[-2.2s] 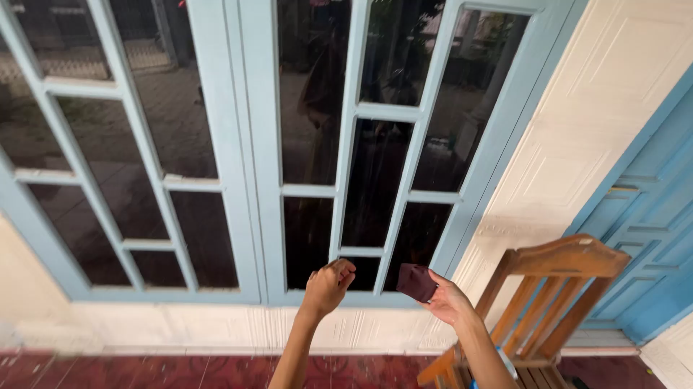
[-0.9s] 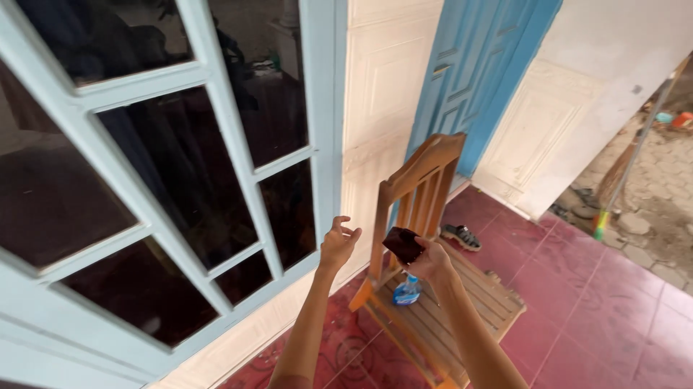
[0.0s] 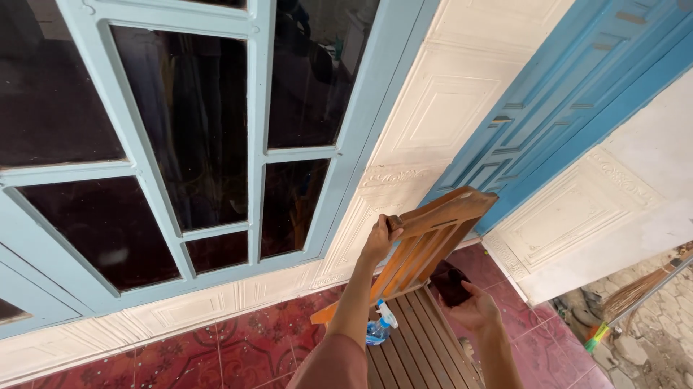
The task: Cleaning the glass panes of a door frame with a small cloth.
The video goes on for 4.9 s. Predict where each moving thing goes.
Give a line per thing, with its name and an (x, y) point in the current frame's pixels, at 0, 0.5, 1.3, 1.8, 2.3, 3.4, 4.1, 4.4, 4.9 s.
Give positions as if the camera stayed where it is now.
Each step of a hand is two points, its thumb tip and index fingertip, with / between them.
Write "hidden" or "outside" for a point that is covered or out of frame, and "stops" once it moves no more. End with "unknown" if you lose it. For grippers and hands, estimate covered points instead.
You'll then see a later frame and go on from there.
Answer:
small maroon cloth: (449, 284) (441, 267) (410, 273) (406, 275) (383, 299) (391, 317) (414, 325) (406, 299) (401, 271)
wooden slatted chair: (409, 292) (397, 290) (367, 310) (342, 302) (337, 296) (337, 296) (325, 292) (326, 283) (329, 286)
left hand: (403, 226)/(390, 221) (393, 240)/(380, 234) (351, 258)/(338, 250) (312, 242)/(299, 232) (312, 238)/(297, 227) (308, 232)/(290, 215) (277, 213)/(268, 192) (274, 213)/(268, 179) (285, 219)/(273, 183)
right hand: (463, 281)/(450, 274) (454, 267)/(443, 261) (428, 260)/(410, 258) (423, 257)/(404, 256) (409, 287)/(386, 280) (414, 308)/(396, 298) (437, 316)/(423, 310) (428, 288)/(413, 283) (418, 258)/(397, 256)

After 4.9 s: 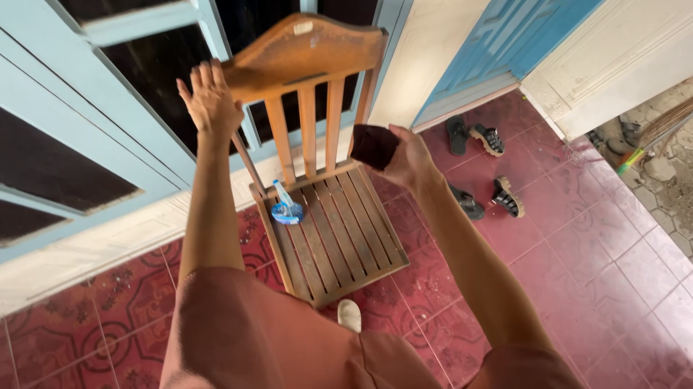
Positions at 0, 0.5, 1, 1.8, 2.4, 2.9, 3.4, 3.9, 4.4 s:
small maroon cloth: (374, 146) (357, 139) (362, 137) (347, 113) (304, 43) outside outside hidden hidden
left hand: (238, 100)/(208, 54) (242, 92)/(207, 50) (235, 74)/(208, 55) (255, 89)/(214, 56) (257, 58)/(219, 53) (317, 116)/(302, 94) (311, 99)/(302, 87) outside unknown
right hand: (392, 128)/(369, 129) (377, 121)/(355, 123) (383, 120)/(361, 120) (366, 96)/(347, 97) (325, 21)/(305, 24) outside outside unknown

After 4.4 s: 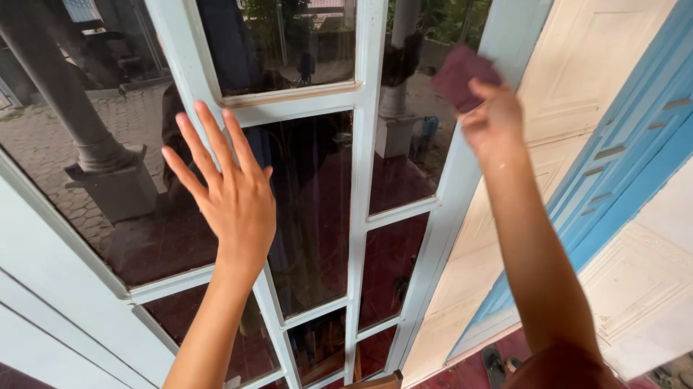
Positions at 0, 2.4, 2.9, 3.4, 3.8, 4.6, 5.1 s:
small maroon cloth: (465, 78) hidden hidden hidden outside (401, 12) (388, 128)
left hand: (267, 168)/(225, 116) (299, 133)/(226, 100) (289, 126)/(219, 104) (288, 128)/(220, 118) (279, 124)/(214, 123) (357, 90)/(320, 12) (362, 102)/(354, 46)

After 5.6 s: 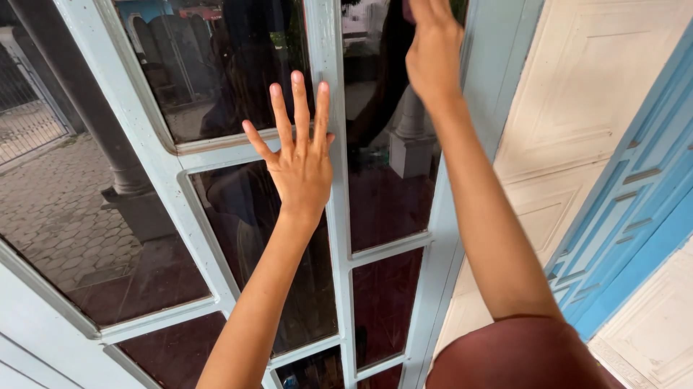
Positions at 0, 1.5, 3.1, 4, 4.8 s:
small maroon cloth: (412, 10) hidden hidden hidden (364, 150)
left hand: (325, 129)/(321, 85) (313, 133)/(318, 90) (325, 138)/(318, 97) (326, 135)/(316, 95) (323, 132)/(306, 97)

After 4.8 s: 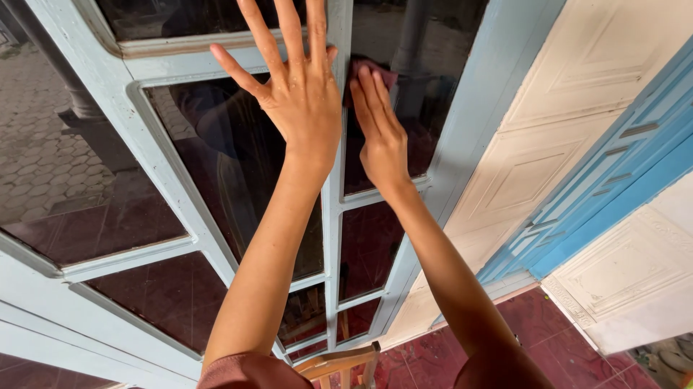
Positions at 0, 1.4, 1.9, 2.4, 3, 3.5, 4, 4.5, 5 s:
small maroon cloth: (374, 79) (422, 171) (373, 181) (415, 134) (428, 145) (417, 174) (428, 168) (416, 82) (395, 183)
left hand: (325, 51)/outside (295, 57)/(295, 37) (304, 47)/(293, 15) (319, 40)/(287, 14) (310, 46)/(288, 19) (311, 47)/(296, 19) (243, 86)/(245, 44) (156, 131)/(131, 85) (153, 147)/(140, 97)
right hand: (376, 123)/(353, 86) (419, 198)/(416, 163) (388, 192)/(367, 174) (415, 169)/(403, 135) (425, 174)/(427, 132) (405, 205)/(409, 167) (420, 202)/(426, 161) (415, 125)/(404, 77) (402, 192)/(405, 169)

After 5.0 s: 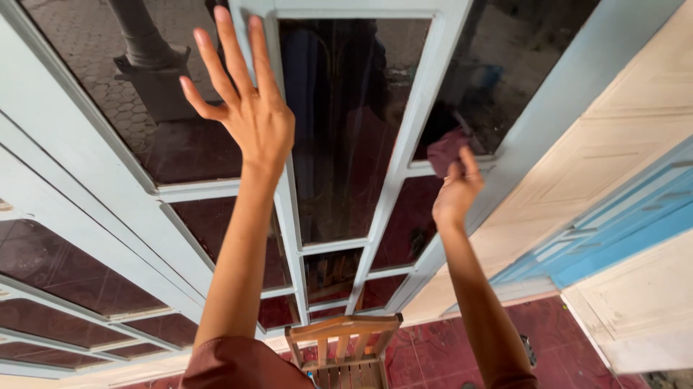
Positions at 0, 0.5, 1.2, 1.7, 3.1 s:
small maroon cloth: (447, 152) outside outside outside outside
left hand: (246, 76)/(247, 25) (241, 90)/(248, 34) (243, 97)/(258, 33) (248, 89)/(265, 32) (267, 84)/(273, 37)
right hand: (452, 163)/(461, 140) (459, 26)/outside (408, 34)/outside (435, 27)/outside (382, 19)/outside

